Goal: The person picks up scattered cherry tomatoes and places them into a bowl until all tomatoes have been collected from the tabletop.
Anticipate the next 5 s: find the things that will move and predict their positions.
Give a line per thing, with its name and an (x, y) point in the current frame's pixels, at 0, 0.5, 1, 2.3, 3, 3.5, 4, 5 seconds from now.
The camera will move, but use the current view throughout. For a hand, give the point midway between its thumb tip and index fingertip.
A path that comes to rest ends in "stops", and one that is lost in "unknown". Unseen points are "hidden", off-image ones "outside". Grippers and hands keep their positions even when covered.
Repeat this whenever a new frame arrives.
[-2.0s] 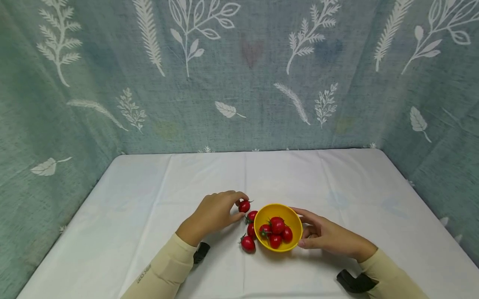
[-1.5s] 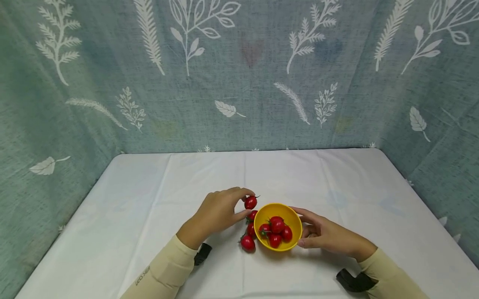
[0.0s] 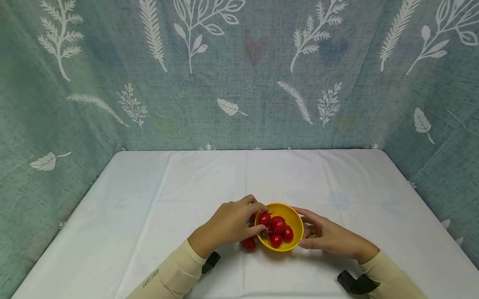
left hand: (257, 221) (257, 221) (250, 212) (244, 218) (241, 219) (242, 216) (241, 215) (241, 212)

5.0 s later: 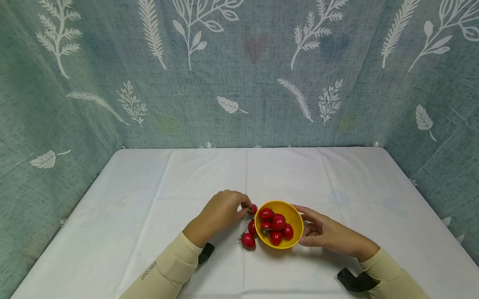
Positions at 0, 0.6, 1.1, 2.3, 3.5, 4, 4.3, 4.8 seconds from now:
red cherry tomato: (253, 209) (254, 200) (264, 207) (269, 235) stops
left hand: (241, 210) (241, 202) (251, 208) (251, 215) (245, 224) stops

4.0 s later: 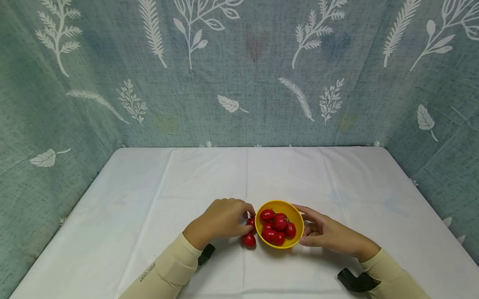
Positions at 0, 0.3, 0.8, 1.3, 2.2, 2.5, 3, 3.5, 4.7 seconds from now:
red cherry tomato: (251, 223) (252, 223) (252, 223) (251, 219) (252, 207) (252, 205) (259, 209) (262, 215) (264, 222)
left hand: (243, 222) (245, 223) (245, 224) (243, 220) (243, 208) (243, 205) (251, 209) (255, 215) (255, 222)

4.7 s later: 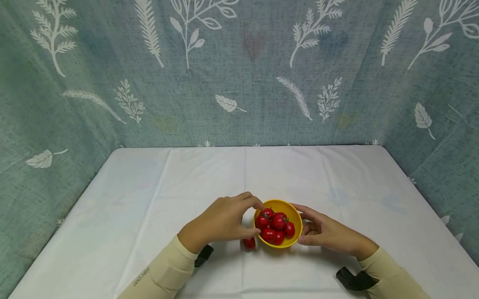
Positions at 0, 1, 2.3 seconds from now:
red cherry tomato: (249, 242) (249, 239) (254, 208)
left hand: (253, 222) (240, 240) (245, 211)

